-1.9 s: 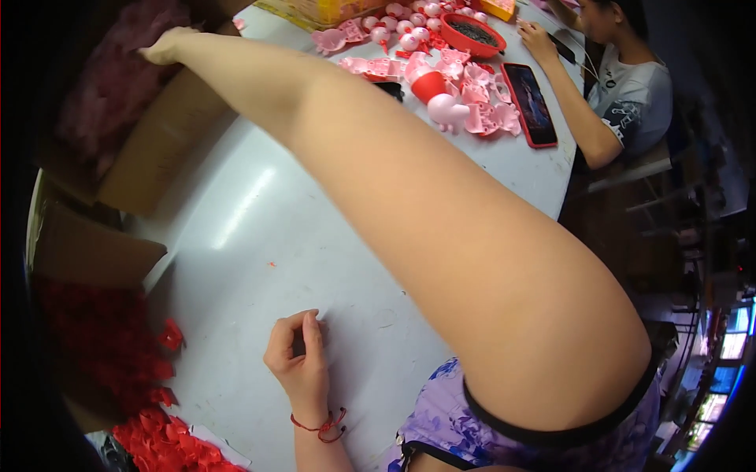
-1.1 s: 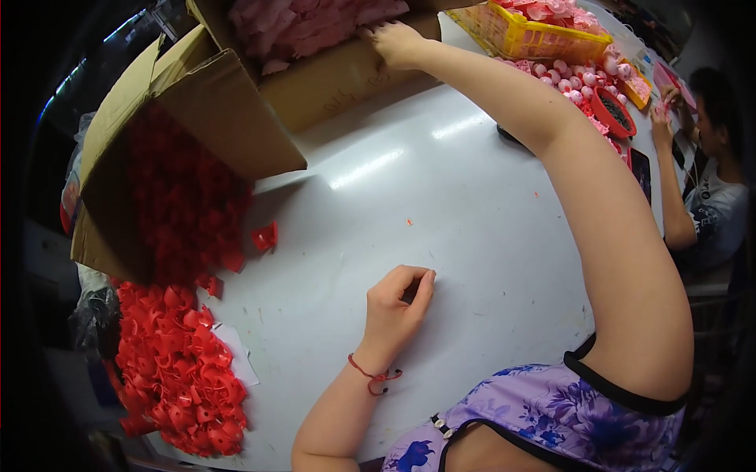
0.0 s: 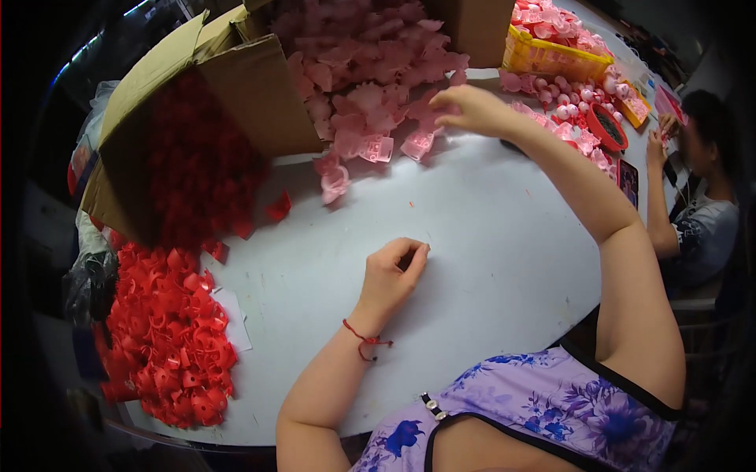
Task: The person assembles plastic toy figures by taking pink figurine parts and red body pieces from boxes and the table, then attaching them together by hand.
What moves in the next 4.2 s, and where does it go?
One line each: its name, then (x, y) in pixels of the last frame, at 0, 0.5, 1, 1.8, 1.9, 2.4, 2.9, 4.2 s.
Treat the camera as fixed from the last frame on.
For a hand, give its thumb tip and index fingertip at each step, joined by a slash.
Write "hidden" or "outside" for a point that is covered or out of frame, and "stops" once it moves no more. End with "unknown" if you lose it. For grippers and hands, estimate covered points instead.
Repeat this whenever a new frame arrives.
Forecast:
pink pig figurine shell: hidden hidden hidden (438, 171) (428, 199) (430, 208) (433, 202) (393, 213)
left hand: (424, 251)/(422, 255) (419, 239)/(420, 244) (411, 241)/(412, 247) (406, 232)/(409, 219) (403, 230)/(403, 207) (396, 240)/(402, 214) (412, 250)/(431, 234) (326, 251)/(336, 246)
right hand: (441, 121)/(435, 105) (478, 145)/(482, 112) (436, 114)/(451, 109) (452, 193)/(434, 171) (432, 215)/(411, 194) (408, 240)/(433, 202) (430, 211)/(417, 200) (402, 232)/(389, 213)

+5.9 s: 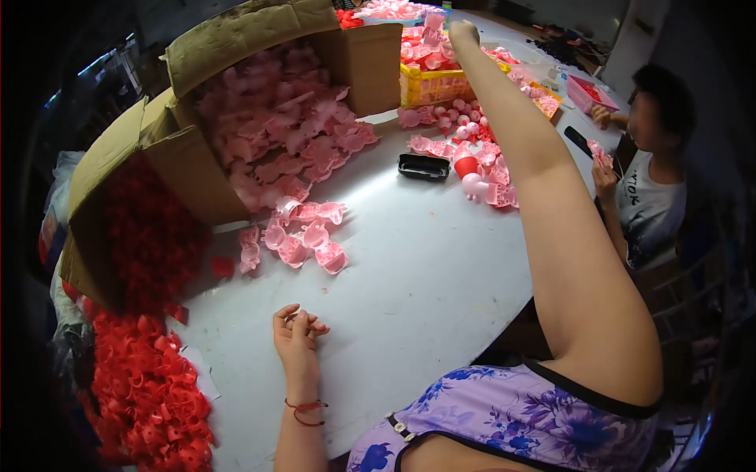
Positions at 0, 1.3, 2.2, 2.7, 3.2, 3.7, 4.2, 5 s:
pink pig figurine shell: hidden (310, 259) (320, 255) (305, 273) (311, 273) (308, 280) (306, 286) (371, 104)
red toy body piece: (222, 267) (222, 267) (213, 277) (312, 307) (315, 310) (307, 310) (308, 313) (367, 126)
left hand: (299, 313)/(298, 308) (297, 290)/(273, 257) (219, 282)/(217, 276) (311, 321)/(307, 295) (315, 321)/(296, 300) (299, 325)/(283, 301) (297, 325)/(284, 308) (279, 330)/(268, 316)
right hand: (441, 28)/(443, 27) (332, 256)/(311, 245) (321, 280)/(315, 276) (316, 290)/(301, 273) (327, 293)/(311, 290) (329, 289)/(309, 290) (331, 294)/(308, 297) (365, 132)/(367, 120)

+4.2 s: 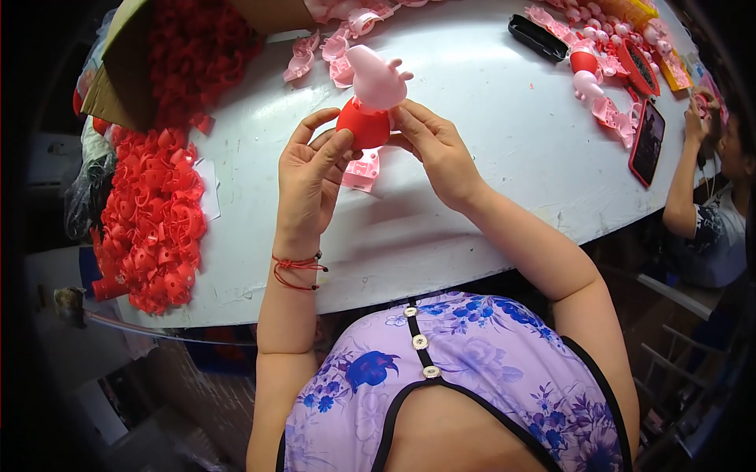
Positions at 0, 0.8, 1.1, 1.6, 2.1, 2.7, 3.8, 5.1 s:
pink pig figurine shell: (374, 90) outside hidden hidden hidden hidden hidden hidden
red toy body piece: (363, 124) outside hidden hidden hidden hidden hidden hidden
pink pig figurine shell: (361, 168) (361, 168) (361, 168) (361, 168) (361, 168) (377, 118) (389, 114) (399, 126)
red toy body piece: hidden hidden hidden hidden hidden hidden (372, 148) (396, 148)
left hand: (341, 133)/(336, 110) (319, 134)/(315, 117) (314, 125)/(311, 112) (327, 138)/(327, 127) (335, 131)/(338, 121) (369, 138)/(369, 126) (353, 162)/(370, 151) (380, 155)/(364, 136)
right hand: (402, 110)/(372, 105) outside unknown

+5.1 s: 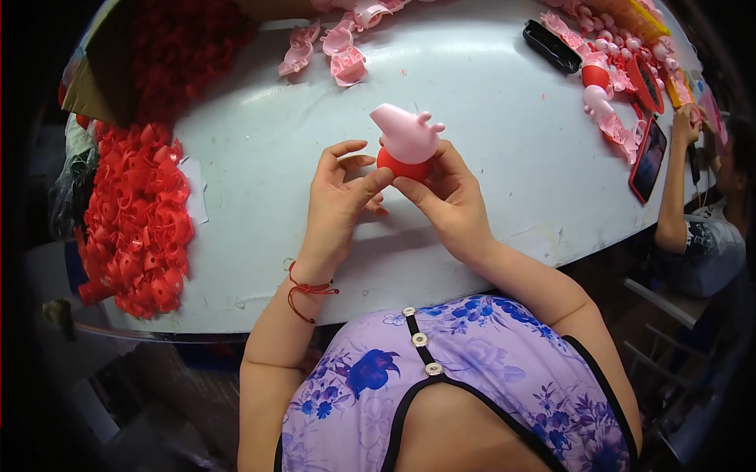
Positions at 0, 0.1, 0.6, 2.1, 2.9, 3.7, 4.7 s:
pink pig figurine shell: (344, 57) (344, 57) (344, 57) (339, 46) (405, 93) (380, 97) (396, 108)
red toy body piece: hidden hidden hidden (286, 87) (349, 117) (364, 120) (386, 136)
left hand: (383, 172)/(364, 148) (387, 173)/(370, 148) (348, 164)/(347, 149) (275, 103)/(278, 99) (361, 135)/(345, 126) (338, 128)/(357, 119) (350, 136)/(351, 129)

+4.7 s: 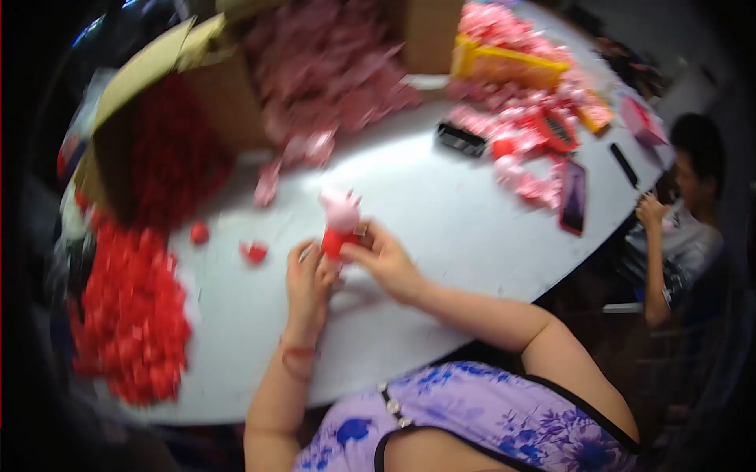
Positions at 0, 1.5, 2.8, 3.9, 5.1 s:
cardboard box of pink parts: (337, 57) (337, 57) (322, 30) (337, 41) (337, 41)
yellow basket of toy figures: (510, 57) (503, 50) (498, 47) stops
pink figurine shell with red body: hidden hidden (435, 56) (424, 70) (458, 90)
left hand: (311, 246)/(312, 241) (317, 262)/(320, 263) (308, 261)/(312, 268) stops
right hand: (348, 246)/(345, 228) (477, 51)/(479, 43) (392, 32)/(391, 17) (409, 81)/(410, 75) (470, 81)/(458, 71)

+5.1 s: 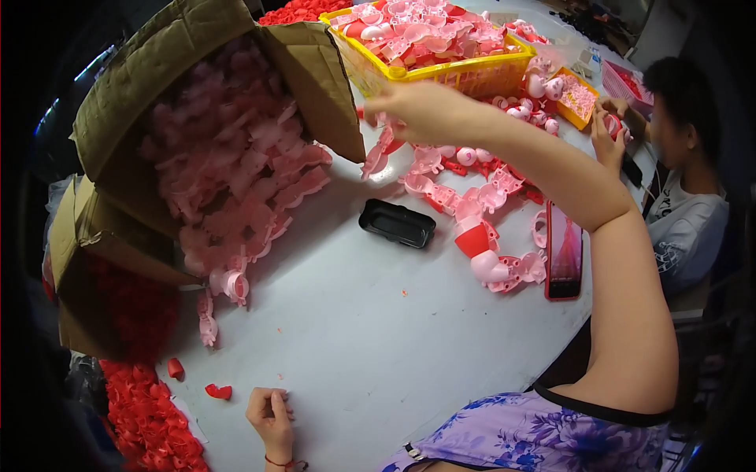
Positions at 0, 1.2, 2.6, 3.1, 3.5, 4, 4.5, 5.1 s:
cardboard box of pink parts: (219, 142) (193, 127) (225, 160) stops
pink figurine shell with red body: (383, 147) hidden (378, 166) stops
left hand: (274, 393)/(281, 399) (273, 391)/(280, 398) (278, 394)/(286, 400) (278, 396)/(284, 402) (324, 430)/(316, 431) (326, 437)/(314, 439) (336, 436)/(327, 433) (321, 366)/(315, 337)
right hand: (397, 128)/(377, 117) (270, 127)/(270, 116) (402, 24)/outside (402, 57)/(389, 41) (412, 61)/(397, 60) (399, 59)/(394, 54) (391, 67)/(391, 25) (350, 28)/(342, 11)

